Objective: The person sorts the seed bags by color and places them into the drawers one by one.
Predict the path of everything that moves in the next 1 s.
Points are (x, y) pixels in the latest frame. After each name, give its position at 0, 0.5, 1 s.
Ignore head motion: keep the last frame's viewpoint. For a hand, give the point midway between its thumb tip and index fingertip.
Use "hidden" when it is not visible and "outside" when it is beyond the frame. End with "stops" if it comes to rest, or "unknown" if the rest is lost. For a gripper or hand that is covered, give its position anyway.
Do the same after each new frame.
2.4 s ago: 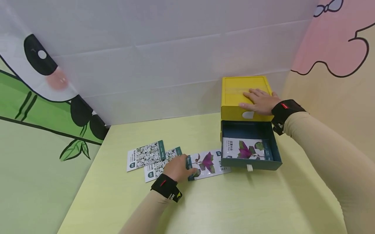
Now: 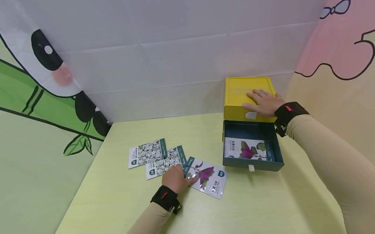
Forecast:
purple-leaf seed bag: (205, 177) (206, 175) (196, 172)
left hand: (184, 178) (185, 175) (175, 174)

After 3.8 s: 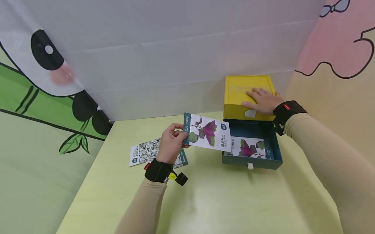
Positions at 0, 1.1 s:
purple-leaf seed bag: (207, 133) (221, 138)
left hand: (181, 130) (200, 133)

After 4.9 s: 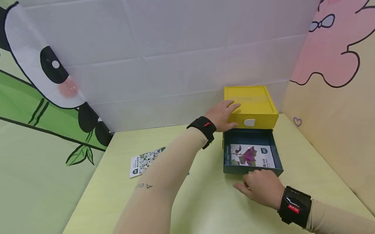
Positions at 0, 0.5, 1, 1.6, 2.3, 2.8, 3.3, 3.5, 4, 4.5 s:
dark green drawer: (251, 153) (251, 153) (252, 153) (253, 151) (249, 146) (248, 142) (248, 137) (247, 135) stops
right hand: (235, 189) (237, 186) (241, 174) (244, 168) (239, 159) (238, 152) (237, 142) (238, 140) (237, 137) (237, 135)

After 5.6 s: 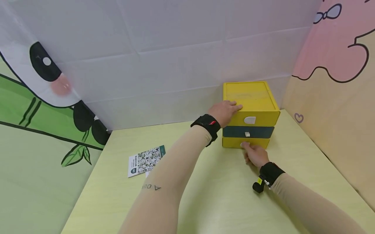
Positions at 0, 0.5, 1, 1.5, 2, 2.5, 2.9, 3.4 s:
yellow drawer: (246, 143) (246, 143) (246, 143) (246, 144) (245, 146) (246, 149) (247, 151) (248, 154)
right hand: (238, 150) (238, 147) (238, 147) (238, 148) (239, 151) (239, 160) (240, 165) (241, 171)

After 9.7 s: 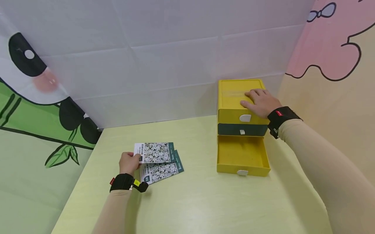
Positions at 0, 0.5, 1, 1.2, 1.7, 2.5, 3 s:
white-flower seed bag: (154, 153) (163, 150) (173, 148) (177, 148) (187, 147) (213, 149) (219, 151)
left hand: (131, 154) (140, 150) (149, 148) (152, 147) (162, 147) (189, 147) (194, 147)

